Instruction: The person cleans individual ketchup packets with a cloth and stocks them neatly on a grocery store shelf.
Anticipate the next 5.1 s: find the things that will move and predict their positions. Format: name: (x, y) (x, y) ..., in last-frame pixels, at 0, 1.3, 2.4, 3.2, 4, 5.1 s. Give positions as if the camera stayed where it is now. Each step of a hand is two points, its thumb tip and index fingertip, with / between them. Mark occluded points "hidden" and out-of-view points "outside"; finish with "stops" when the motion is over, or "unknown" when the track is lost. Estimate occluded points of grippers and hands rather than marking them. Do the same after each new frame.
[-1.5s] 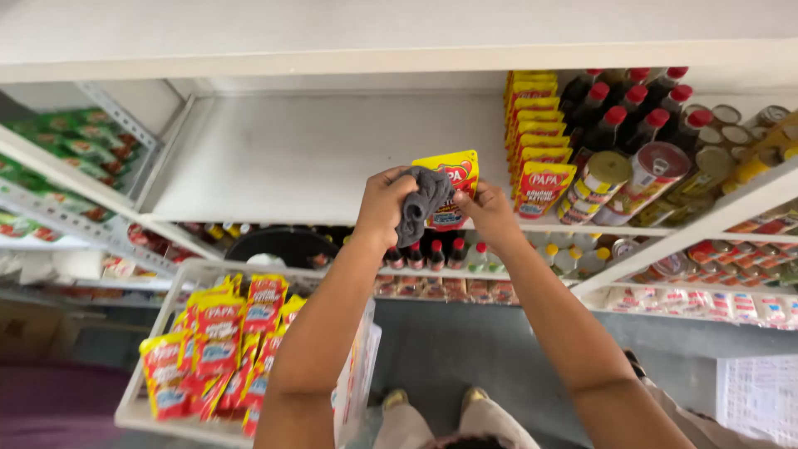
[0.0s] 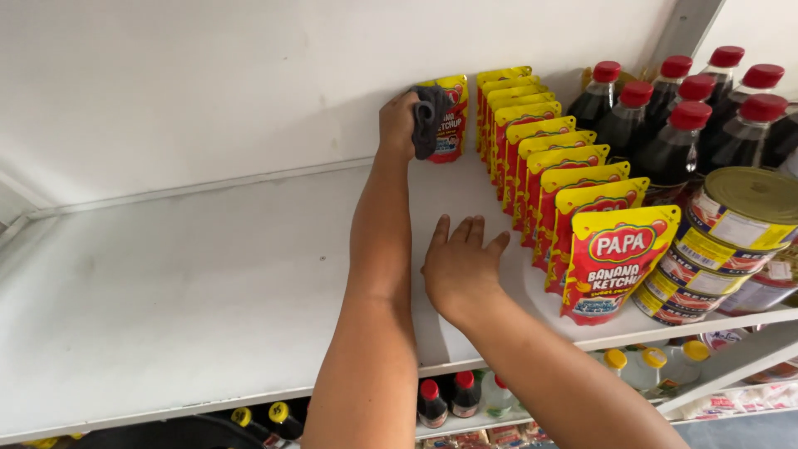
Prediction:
dark gray cloth: (428, 120) (289, 361) outside outside outside outside
red and yellow ketchup pouch: (446, 118) (463, 128) stops
left hand: (418, 95)/(425, 91) (289, 335)/(299, 312) outside outside outside outside
right hand: (430, 268)/(450, 218) (347, 358)/(344, 341) outside outside outside (521, 423)/outside

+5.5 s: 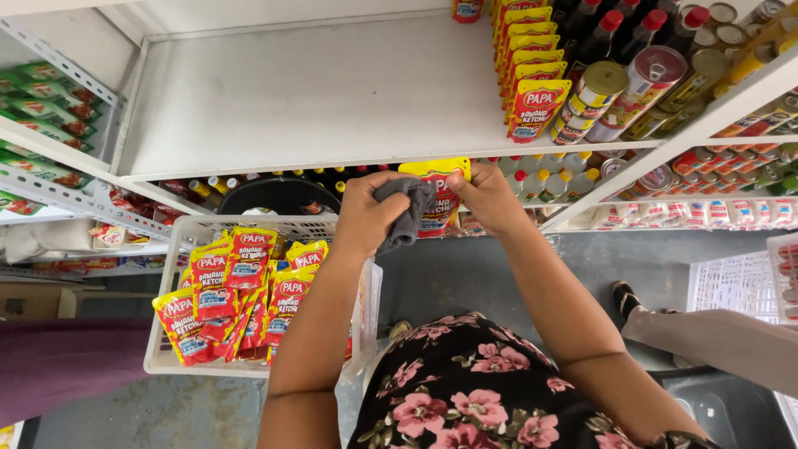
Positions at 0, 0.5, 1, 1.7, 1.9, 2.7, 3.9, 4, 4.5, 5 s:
dark gray cloth: (407, 210) (421, 206) (449, 91) outside outside outside (277, 306) (284, 317) (296, 318) (299, 320)
red and yellow ketchup pouch: (438, 196) (447, 188) (473, 82) outside outside outside hidden hidden hidden hidden
left hand: (405, 199)/(417, 185) (424, 195)/(435, 183) (449, 74)/(459, 67) outside outside outside (282, 289)/(269, 288) (286, 302)/(272, 308) (298, 308)/(278, 309) (302, 308)/(284, 302)
right hand: (451, 174)/(437, 181) (455, 165)/(448, 172) (492, 113)/(487, 106) (451, 94)/(454, 74) (450, 91)/(455, 68) (447, 104)/(456, 86) (340, 260)/(335, 255) (336, 266)/(331, 259) (335, 279)/(332, 271) (337, 281)/(333, 274)

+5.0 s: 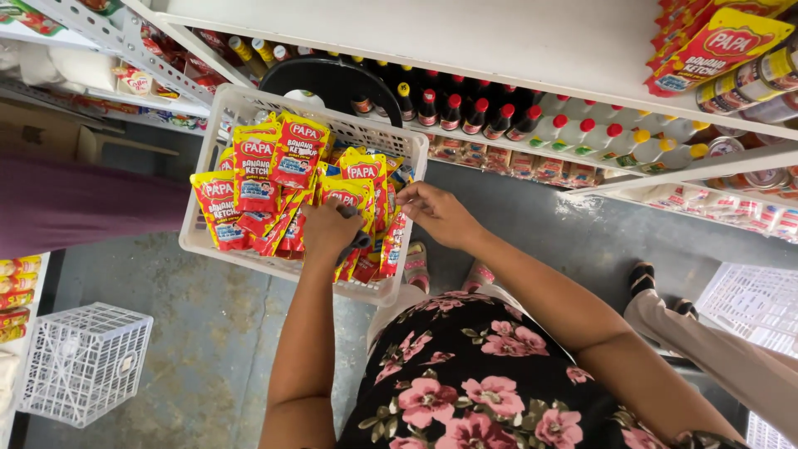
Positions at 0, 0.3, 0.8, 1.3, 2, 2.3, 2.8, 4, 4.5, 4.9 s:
dark gray cloth: (353, 229) (360, 223) (413, 174) (464, 176) (565, 180) (470, 210) (502, 145) outside outside outside
red and yellow ketchup pouch: (345, 207) (355, 194) (451, 178) (497, 156) (578, 212) (565, 171) (561, 135) outside outside outside
left hand: (358, 219)/(340, 207) (360, 213)/(352, 197) (412, 180)/(409, 143) (476, 195)/(483, 158) (561, 199)/(586, 156) (479, 221)/(497, 196) (514, 136)/(532, 109) outside outside outside
right hand: (406, 208)/(401, 198) (407, 203)/(407, 184) (475, 150)/(438, 147) (531, 131)/(486, 125) (549, 130)/(517, 130) (628, 94)/(569, 129) (579, 89)/(550, 98) (623, 8)/outside outside outside

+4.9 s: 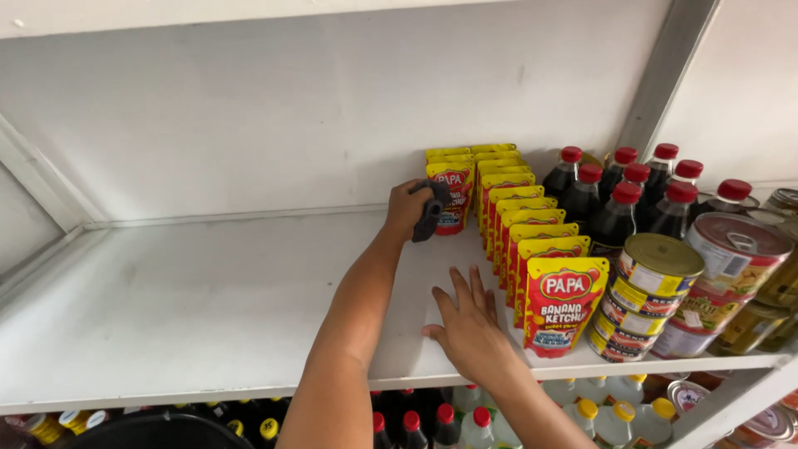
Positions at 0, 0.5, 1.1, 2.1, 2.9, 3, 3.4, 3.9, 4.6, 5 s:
dark gray cloth: (430, 208) (430, 215) (356, 285) outside outside outside outside outside outside outside
left hand: (431, 192)/(437, 188) (431, 199)/(436, 194) (356, 264)/(364, 259) outside outside outside outside outside outside outside
right hand: (425, 332)/(435, 289) (421, 339)/(434, 297) (428, 351)/(426, 337) outside outside outside outside outside (446, 433)/outside (466, 420)/outside

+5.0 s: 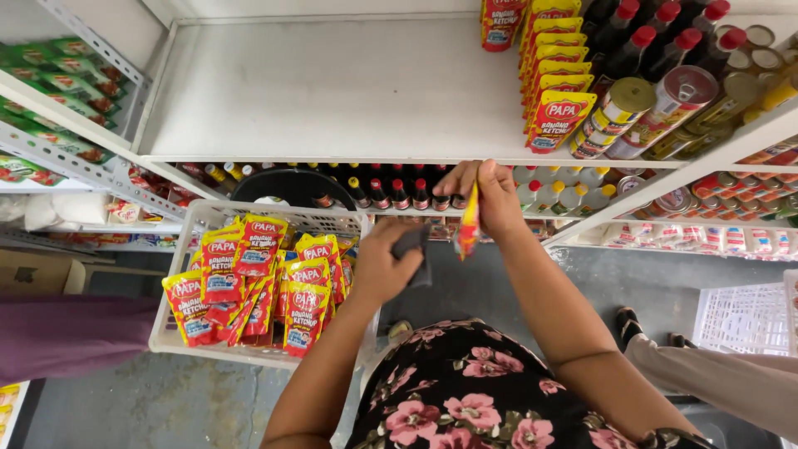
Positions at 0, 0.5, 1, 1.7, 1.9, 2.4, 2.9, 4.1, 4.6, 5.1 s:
dark gray cloth: (414, 253) (431, 198) (453, 155) (472, 22) (475, 11) outside (485, 3) (277, 251) (312, 314) (310, 318)
red and yellow ketchup pouch: (470, 220) (469, 184) (504, 130) (502, 16) (498, 14) (507, 3) (508, 2) (474, 38) stops
red and yellow ketchup pouch: (304, 318) (304, 318) (304, 318) (304, 318) (304, 318) (304, 318) (304, 318) (304, 318) (302, 288) (318, 306)
left hand: (418, 255)/(421, 230) (440, 189)/(449, 173) (462, 141)/(475, 134) (482, 4)/outside outside outside outside (278, 241)/(278, 226) (312, 310)/(299, 297) (310, 311)/(307, 300)
right hand: (493, 160)/(467, 195) (490, 143)/(466, 158) (536, 123)/(517, 124) (461, 120)/(471, 97) (453, 120)/(469, 94) (451, 120)/(470, 90) (450, 122)/(468, 93) (374, 246)/(372, 238) (344, 277)/(341, 272) (351, 273)/(347, 268)

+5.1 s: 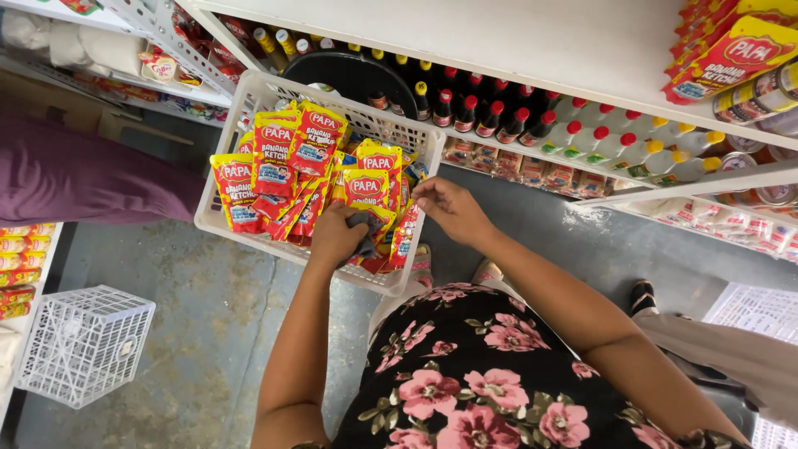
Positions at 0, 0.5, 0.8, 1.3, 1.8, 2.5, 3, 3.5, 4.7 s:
dark gray cloth: (363, 234) (403, 201) (463, 163) (428, 152) (551, 182) (529, 151) (527, 135) (594, 44) outside
red and yellow ketchup pouch: (377, 227) (439, 190) (453, 160) (509, 179) (584, 175) (597, 131) (591, 129) (666, 17) outside
left hand: (364, 228)/(362, 215) (405, 201)/(410, 171) (474, 171)/(470, 141) (432, 133)/(432, 123) (556, 207)/(569, 167) (537, 145)/(550, 122) (542, 123)/(552, 114) (609, 29)/(622, 17) outside
right hand: (420, 201)/(416, 194) (458, 165)/(428, 168) (473, 162)/(453, 146) (564, 126)/(520, 132) (591, 97)/(556, 138) (679, 99)/(592, 83) (598, 111)/(575, 120) (662, 42)/(675, 18) outside

